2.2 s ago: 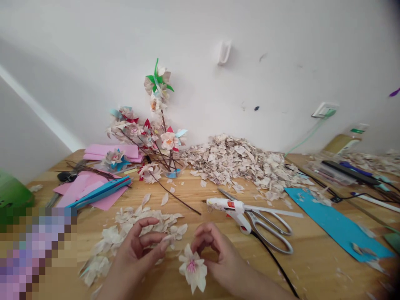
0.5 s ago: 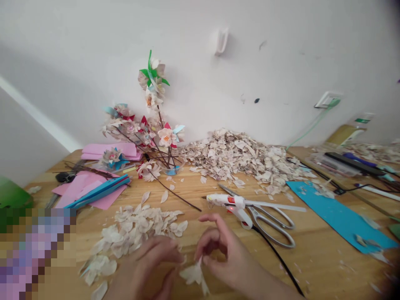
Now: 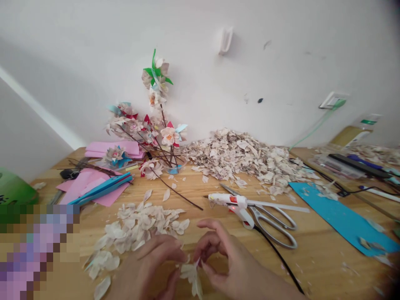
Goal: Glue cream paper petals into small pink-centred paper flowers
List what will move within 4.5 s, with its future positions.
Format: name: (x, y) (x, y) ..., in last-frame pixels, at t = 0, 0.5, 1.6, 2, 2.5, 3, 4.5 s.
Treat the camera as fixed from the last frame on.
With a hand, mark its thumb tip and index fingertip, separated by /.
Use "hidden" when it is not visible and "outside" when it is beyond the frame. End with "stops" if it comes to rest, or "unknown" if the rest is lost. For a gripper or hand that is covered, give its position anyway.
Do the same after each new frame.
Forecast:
cream paper flower with pink centre: (193, 275) (195, 279) (196, 277) (195, 278) (193, 271) (186, 259) (190, 256)
left hand: (168, 266)/(183, 253) (172, 277)/(192, 260) (172, 285)/(194, 262) (173, 278)/(188, 236) (189, 262)/(175, 227) (183, 251)/(176, 229) (184, 254)/(166, 214)
right hand: (205, 267)/(196, 227) (204, 269)/(196, 224) (202, 264)/(198, 224) (201, 264)/(196, 227) (192, 258)/(198, 232) (198, 259)/(188, 250) (191, 283)/(195, 273)

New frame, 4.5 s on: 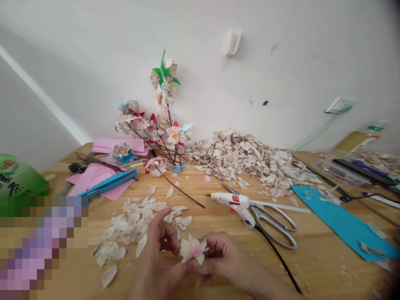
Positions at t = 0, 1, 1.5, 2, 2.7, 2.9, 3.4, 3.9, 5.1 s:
cream paper flower with pink centre: (193, 249) (191, 247) (196, 260) (197, 272) (191, 257) (192, 265) (192, 249) (189, 252) (184, 259)
left hand: (188, 247)/(172, 209) (193, 253)/(173, 209) (190, 256)/(175, 212) (187, 263)/(173, 219) (184, 250)/(166, 206) (182, 255)/(165, 209) (178, 234)/(177, 216) (184, 245)/(175, 222) (193, 246)/(183, 217)
right hand: (194, 273)/(197, 265) (198, 264)/(200, 265) (198, 287)/(197, 279) (198, 291)/(198, 292) (186, 271)/(191, 270) (196, 262)/(202, 273) (201, 247)/(200, 253) (197, 242)/(193, 242) (194, 249)/(192, 252)

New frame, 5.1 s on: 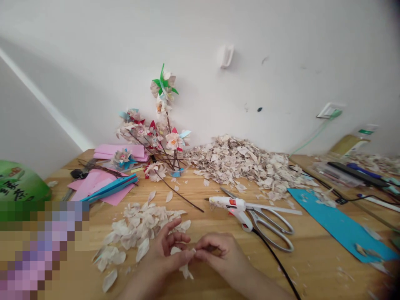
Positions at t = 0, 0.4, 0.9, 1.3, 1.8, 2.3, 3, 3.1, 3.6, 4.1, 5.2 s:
cream paper flower with pink centre: (184, 262) (176, 262) (77, 205) (150, 249) (159, 263) (168, 277) stops
small pile of cream paper petals: (136, 228) (136, 228) (136, 228) (136, 228) (136, 228) (152, 236) (153, 226) (146, 221) (153, 225) (151, 226) (129, 230)
left hand: (192, 248)/(183, 221) (185, 251)/(180, 222) (84, 189)/(83, 182) (158, 246)/(162, 210) (182, 275)/(188, 233) (156, 216)/(158, 214) (138, 238)/(152, 221) (142, 254)/(160, 234) (137, 234)/(143, 206) (135, 233)/(142, 205) (159, 208)/(161, 213)
right hand: (193, 252)/(191, 256) (202, 240)/(201, 251) (218, 220)/(222, 238) (234, 246)/(234, 248) (240, 239)/(231, 240) (209, 243)/(210, 236) (184, 225)/(186, 231) (182, 225)/(183, 230) (181, 218)/(174, 218) (178, 234)/(165, 208) (178, 214)/(176, 189)

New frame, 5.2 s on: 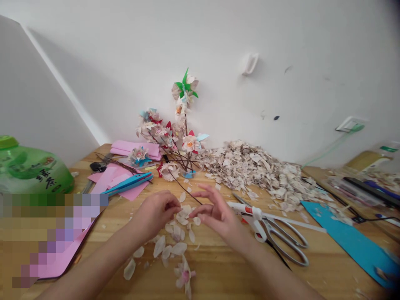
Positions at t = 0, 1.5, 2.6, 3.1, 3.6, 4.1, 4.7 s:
white hot glue gun: (249, 213) (249, 213) (249, 213) (249, 213) (249, 213) (243, 210) (245, 235)
cream paper petal: hidden (180, 229) (199, 216) (199, 215) (194, 214) stops
left hand: (178, 208)/(180, 212) (173, 232)/(176, 199) (201, 215)/(186, 201) (199, 212)/(184, 199) (193, 209)/(180, 199) (193, 207)/(179, 200) (195, 207)/(177, 201)
right hand: (200, 216)/(198, 191) (187, 233)/(186, 212) (203, 215)/(207, 206) (203, 213)/(208, 209) (249, 245)/(251, 245) (245, 224)/(244, 212) (232, 241)/(234, 242)

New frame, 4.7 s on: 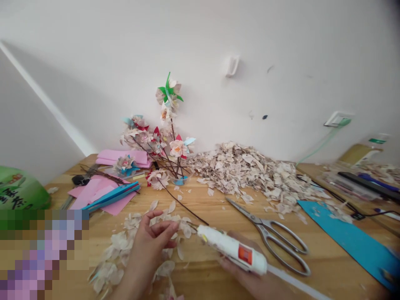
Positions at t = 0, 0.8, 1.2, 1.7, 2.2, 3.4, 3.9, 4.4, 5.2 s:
cream paper flower with pink centre: (173, 294) (173, 294) (173, 294) (173, 294) (173, 294) (173, 294) (173, 294) (171, 296) (199, 279)
white hot glue gun: (234, 249) (230, 253) (231, 253) (232, 252) (231, 253) (235, 216) stops
cream paper petal: (182, 225) (182, 226) (182, 226) (183, 225) (183, 226) (178, 222) (171, 211) (170, 211) (186, 241)
left hand: (180, 220)/(161, 214) (180, 221)/(164, 216) (180, 221)/(165, 215) (181, 221)/(165, 216) (179, 221)/(167, 216) (177, 218)/(165, 214) (171, 213)/(159, 209) (169, 213)/(158, 208) (186, 236)/(174, 218)
right hand: (221, 256)/(224, 257) (216, 258)/(232, 269) (217, 257)/(232, 268) (217, 256)/(234, 268) (218, 256)/(233, 269) (229, 222)/(229, 219) (248, 258)/(251, 243) outside/(176, 289) (208, 266)/(204, 257)

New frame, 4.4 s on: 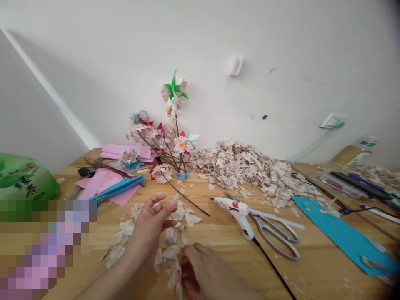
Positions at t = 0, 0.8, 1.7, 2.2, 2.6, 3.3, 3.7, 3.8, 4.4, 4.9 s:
cream paper flower with pink centre: (176, 276) (203, 258) (205, 259) (204, 259) (204, 258) (209, 244) (210, 241) (210, 240) (212, 238) (215, 236)
cream paper petal: (176, 200) (192, 224) (200, 249) (201, 250) (201, 250) hidden hidden hidden hidden hidden
left hand: (177, 201)/(165, 197) (193, 220)/(181, 206) (199, 246)/(196, 237) (198, 246)/(195, 238) (198, 246)/(202, 223) (191, 217)/(192, 201) (202, 223)/(188, 199) (201, 222)/(187, 197) (202, 222)/(188, 201) (188, 228)/(188, 208)
right hand: (193, 282)/(181, 269) (210, 248)/(208, 239) (216, 252)/(210, 246) (217, 251)/(209, 247) (218, 249)/(209, 247) (210, 242)/(220, 237) (209, 241)/(222, 236) (211, 240)/(223, 236) (209, 242)/(226, 235) (211, 236)/(229, 232)

